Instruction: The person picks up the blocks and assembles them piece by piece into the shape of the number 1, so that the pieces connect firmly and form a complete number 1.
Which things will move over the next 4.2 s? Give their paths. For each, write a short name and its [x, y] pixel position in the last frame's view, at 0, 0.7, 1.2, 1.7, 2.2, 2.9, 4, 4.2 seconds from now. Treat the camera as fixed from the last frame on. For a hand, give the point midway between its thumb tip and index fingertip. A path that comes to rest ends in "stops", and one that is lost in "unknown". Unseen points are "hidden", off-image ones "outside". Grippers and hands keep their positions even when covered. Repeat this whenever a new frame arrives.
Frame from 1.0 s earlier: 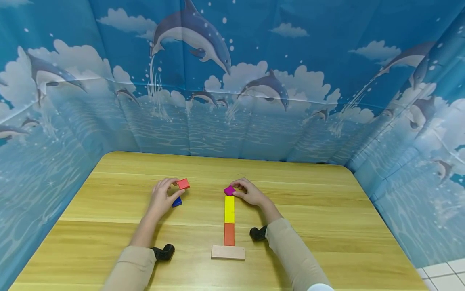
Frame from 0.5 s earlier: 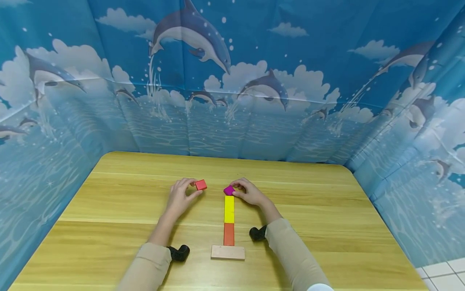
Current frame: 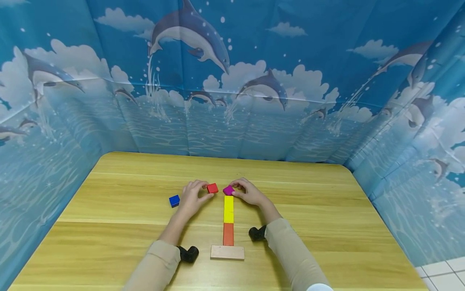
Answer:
small red cube block: [212, 188] [217, 191] [219, 192] stops
left hand: [218, 190] [224, 192] [225, 193] [227, 195] [226, 194] [228, 192] [227, 189] [223, 187]

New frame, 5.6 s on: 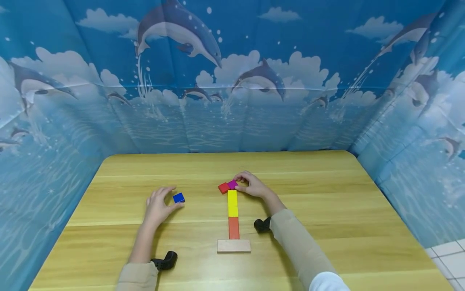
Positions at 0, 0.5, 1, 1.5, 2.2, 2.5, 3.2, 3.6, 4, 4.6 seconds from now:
small blue cube block: [179, 198] [178, 200] [179, 201] [179, 201] [179, 197] [182, 193] [198, 190] [208, 193] [214, 194] [217, 194]
left hand: [186, 196] [186, 200] [187, 202] [186, 203] [187, 201] [191, 195] [206, 191] [216, 193] [222, 194] [224, 194]

